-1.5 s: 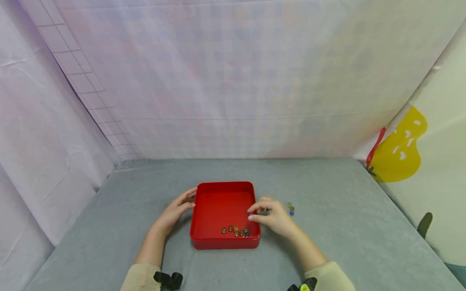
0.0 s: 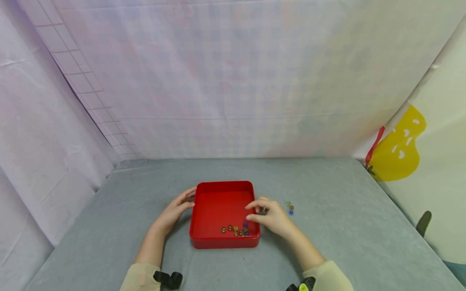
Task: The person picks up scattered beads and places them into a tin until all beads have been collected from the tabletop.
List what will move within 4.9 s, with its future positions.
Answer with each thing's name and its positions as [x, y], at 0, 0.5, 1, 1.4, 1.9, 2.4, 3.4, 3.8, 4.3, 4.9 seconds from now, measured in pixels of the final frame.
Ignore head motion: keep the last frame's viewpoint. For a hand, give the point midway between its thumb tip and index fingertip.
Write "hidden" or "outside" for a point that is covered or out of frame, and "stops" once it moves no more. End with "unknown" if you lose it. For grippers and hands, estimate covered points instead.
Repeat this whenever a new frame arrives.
right hand: [253, 212] [257, 209] [265, 204] [275, 201] [288, 196] [293, 196] [297, 199] [297, 201] [297, 205] [296, 205]

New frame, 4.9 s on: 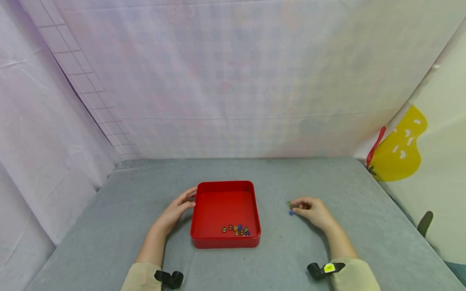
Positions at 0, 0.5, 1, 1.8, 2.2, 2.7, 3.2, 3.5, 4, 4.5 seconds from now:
orange glass bead: [292, 207] [292, 207] [290, 204] [286, 199] [282, 196] [272, 198] [262, 203] [256, 206] [251, 211] [249, 213]
right hand: [296, 205] [296, 205] [295, 202] [292, 198] [288, 196] [278, 198] [268, 203] [263, 205] [257, 210] [255, 212]

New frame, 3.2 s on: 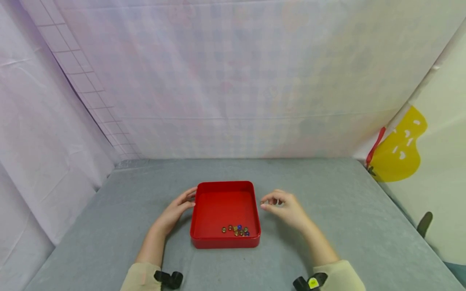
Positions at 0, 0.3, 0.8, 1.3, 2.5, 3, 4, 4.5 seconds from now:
orange glass bead: [261, 203] [256, 207] [251, 211] [248, 213] hidden hidden hidden hidden
right hand: [267, 203] [262, 205] [257, 210] [254, 212] [256, 210] [261, 206] [279, 197] [290, 195]

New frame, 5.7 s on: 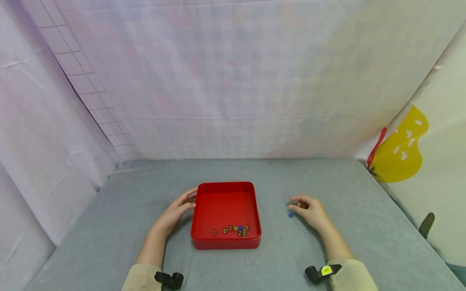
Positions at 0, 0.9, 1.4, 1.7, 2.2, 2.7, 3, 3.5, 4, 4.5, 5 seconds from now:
green glass bead: [289, 204] [288, 205] [289, 204] [288, 202] [286, 200] [283, 199] [278, 198] [268, 199] [261, 202] [252, 207] [249, 210]
right hand: [295, 202] [294, 204] [294, 204] [293, 202] [292, 199] [288, 198] [283, 197] [274, 199] [267, 202] [258, 207] [255, 210]

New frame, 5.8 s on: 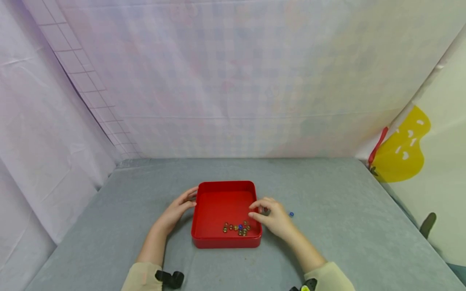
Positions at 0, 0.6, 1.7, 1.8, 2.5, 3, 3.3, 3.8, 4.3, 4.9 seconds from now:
right hand: [256, 210] [256, 209] [266, 202] [268, 202] [281, 198] [288, 199] [292, 200] [296, 205] [296, 209] [295, 212]

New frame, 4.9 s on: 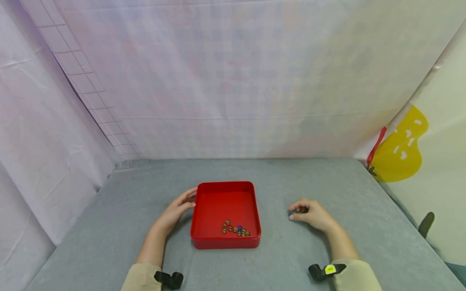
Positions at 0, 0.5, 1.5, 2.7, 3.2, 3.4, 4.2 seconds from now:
blue glass bead: [290, 213] [290, 214] [285, 207] [265, 205] [257, 207] [254, 209] [250, 213]
right hand: [294, 212] [294, 213] [290, 206] [270, 204] [261, 206] [259, 208] [254, 213]

